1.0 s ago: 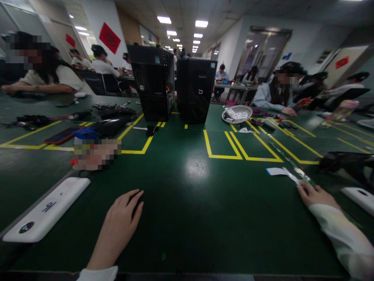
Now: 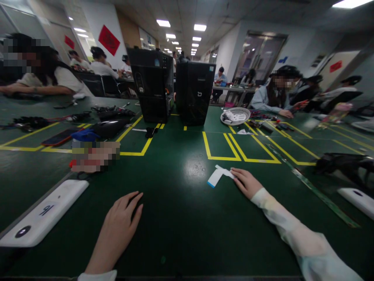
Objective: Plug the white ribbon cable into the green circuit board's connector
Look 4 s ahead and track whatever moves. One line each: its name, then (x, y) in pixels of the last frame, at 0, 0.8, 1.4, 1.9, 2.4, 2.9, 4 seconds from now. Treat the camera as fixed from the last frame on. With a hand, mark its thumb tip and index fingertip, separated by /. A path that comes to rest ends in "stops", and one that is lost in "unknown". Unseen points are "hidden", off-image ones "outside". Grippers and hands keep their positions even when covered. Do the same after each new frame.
white ribbon cable: (219, 173) (160, 218) stops
long green circuit board: (295, 172) (295, 172) (295, 172) (293, 169) (286, 185) (249, 182) (186, 181)
right hand: (235, 179)/(230, 173) (183, 216)/(173, 203) (267, 169)/(275, 164) (294, 178)/(302, 178) (292, 201)/(296, 193) (264, 204)/(259, 190) (210, 196)/(203, 184)

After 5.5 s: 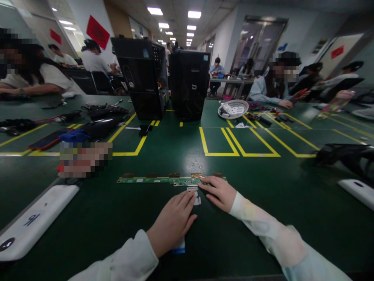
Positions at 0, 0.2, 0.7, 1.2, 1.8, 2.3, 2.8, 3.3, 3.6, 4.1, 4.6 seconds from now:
white ribbon cable: (187, 205) (187, 204) (187, 204) (186, 203) (178, 211) (178, 209) (178, 209) (180, 210) (192, 213) (238, 208) (269, 189)
long green circuit board: (172, 180) (173, 180) (173, 180) (173, 180) (173, 180) (174, 180) (174, 181) (175, 181) (188, 182) (245, 186) (287, 183)
left hand: (196, 216)/(198, 197) (196, 216)/(197, 195) (194, 211)/(197, 194) (194, 210)/(198, 195) (185, 196)/(189, 187) (158, 211)/(162, 198) (147, 213)/(149, 198) stops
right hand: (207, 194)/(198, 186) (207, 194)/(199, 186) (208, 195)/(199, 186) (208, 196)/(199, 186) (207, 195)/(198, 186) (207, 195)/(198, 186) (201, 198)/(193, 188) (199, 211)/(191, 194) (217, 219)/(208, 201) (266, 232)/(258, 210) (292, 211)/(290, 199)

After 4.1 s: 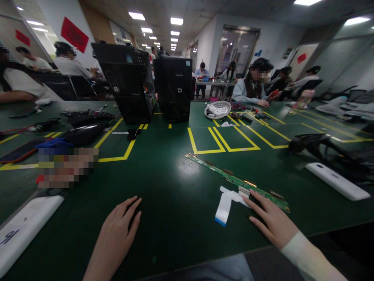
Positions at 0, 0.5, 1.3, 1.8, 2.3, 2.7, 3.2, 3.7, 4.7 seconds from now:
white ribbon cable: (226, 198) (252, 179) (257, 153) stops
long green circuit board: (231, 178) (268, 172) (269, 153) (267, 152) (267, 153) (265, 153) (263, 154) (262, 153) (266, 154)
right hand: (251, 216)/(243, 198) (272, 196)/(270, 186) (265, 161)/(270, 160) stops

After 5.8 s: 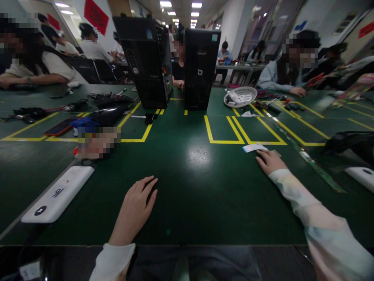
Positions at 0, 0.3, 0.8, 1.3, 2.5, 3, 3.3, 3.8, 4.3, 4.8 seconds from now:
white ribbon cable: (257, 147) (225, 153) (181, 189) (175, 198) stops
long green circuit board: (300, 150) (300, 150) (300, 150) (300, 150) (298, 148) (285, 154) (280, 156) (277, 157) (263, 157) (230, 154)
right hand: (257, 157)/(256, 152) (231, 165)/(226, 158) (195, 196)/(187, 193) (193, 213)/(182, 205) (290, 154)/(303, 157) (285, 169)/(293, 165) (292, 180)/(301, 174) (309, 186)/(319, 186) (306, 174)/(301, 167) (267, 169)/(262, 159)

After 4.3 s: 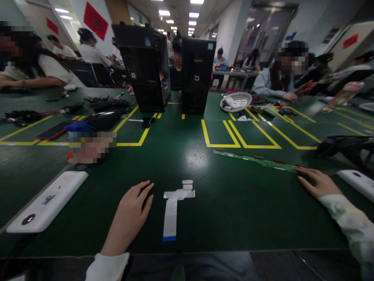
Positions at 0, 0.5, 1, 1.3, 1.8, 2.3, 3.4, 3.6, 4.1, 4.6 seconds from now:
white ribbon cable: (171, 204) (171, 204) (171, 204) (171, 204) (174, 209) (186, 186) (190, 183) (190, 183) (182, 194) (179, 188)
long green circuit board: (259, 161) (227, 158) (180, 159) (176, 160) stops
left hand: (153, 197)/(153, 184) (153, 197)/(153, 184) (153, 196)/(153, 184) (153, 197)/(154, 184) (184, 207)/(191, 191) (196, 193)/(198, 177) (197, 190)/(197, 175) (199, 188)/(198, 174) (194, 183)/(195, 171) (149, 193)/(150, 182)
right hand: (300, 177)/(296, 171) (263, 172)/(258, 163) (216, 172)/(212, 163) (209, 172)/(206, 162) (202, 178)/(198, 166) stops

